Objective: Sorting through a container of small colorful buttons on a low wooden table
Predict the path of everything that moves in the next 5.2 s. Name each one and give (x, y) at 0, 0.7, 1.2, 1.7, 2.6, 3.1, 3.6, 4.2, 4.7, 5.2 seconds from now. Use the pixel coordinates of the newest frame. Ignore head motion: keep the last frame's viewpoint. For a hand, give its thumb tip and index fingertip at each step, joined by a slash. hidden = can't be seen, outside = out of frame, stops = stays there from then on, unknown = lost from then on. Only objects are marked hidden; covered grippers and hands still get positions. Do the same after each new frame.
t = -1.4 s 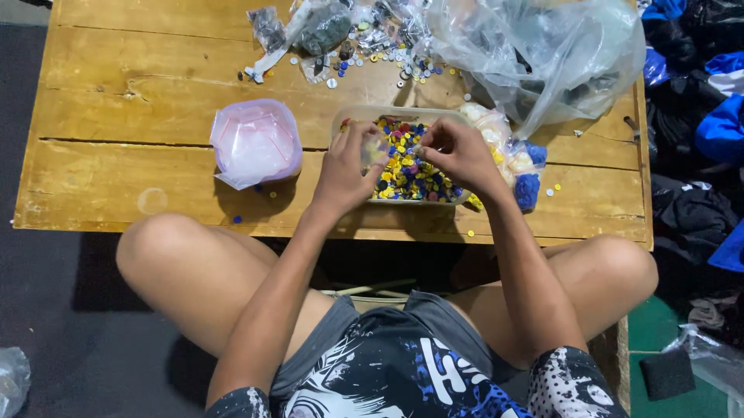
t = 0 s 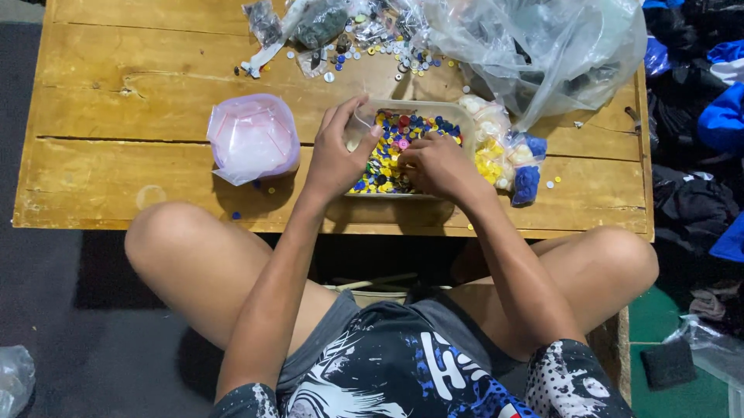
small clear plastic bag: (359, 128) (353, 117) (363, 122) (364, 124) (361, 127) (367, 131) (385, 147) (380, 137) (392, 150) (384, 148)
left hand: (381, 126)/(366, 95) (371, 109)/(359, 91) (386, 126)/(369, 102) (389, 125)/(376, 104) (387, 123)/(375, 107) (393, 132)/(381, 115) (399, 159)/(393, 132) (399, 144)/(390, 123) (402, 164)/(399, 134) (403, 147)/(398, 139)
right hand: (409, 173)/(400, 163) (370, 168)/(368, 156) (417, 151)/(407, 144) (429, 149)/(418, 139) (393, 154)/(388, 145) (410, 144)/(401, 132) (404, 144)/(400, 129) (417, 167)/(411, 159) (410, 140)/(409, 126) (434, 142)/(430, 131)

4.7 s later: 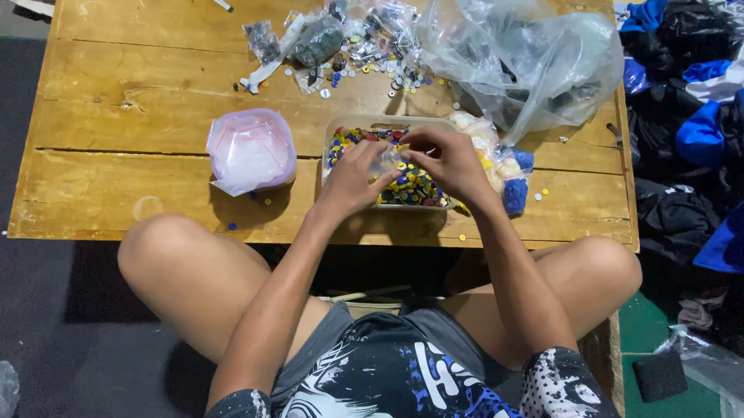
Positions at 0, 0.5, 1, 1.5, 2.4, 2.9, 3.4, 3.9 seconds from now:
small clear plastic bag: (385, 163) (377, 160) (382, 159) (386, 160) (373, 154) (384, 151) (388, 159) (367, 134)
left hand: (395, 176)/(392, 147) (395, 159)/(391, 151) (393, 169)/(388, 147) (396, 176)/(391, 146) (393, 160)/(381, 142) (397, 163)/(388, 139) (397, 174)/(392, 144) (387, 130)/(377, 122)
right hand: (403, 152)/(401, 139) (425, 155)/(421, 145) (418, 162)/(409, 153) (404, 144)/(401, 138) (412, 159)/(413, 151) (405, 165)/(402, 157) (401, 152)/(397, 145) (390, 166)/(391, 162)

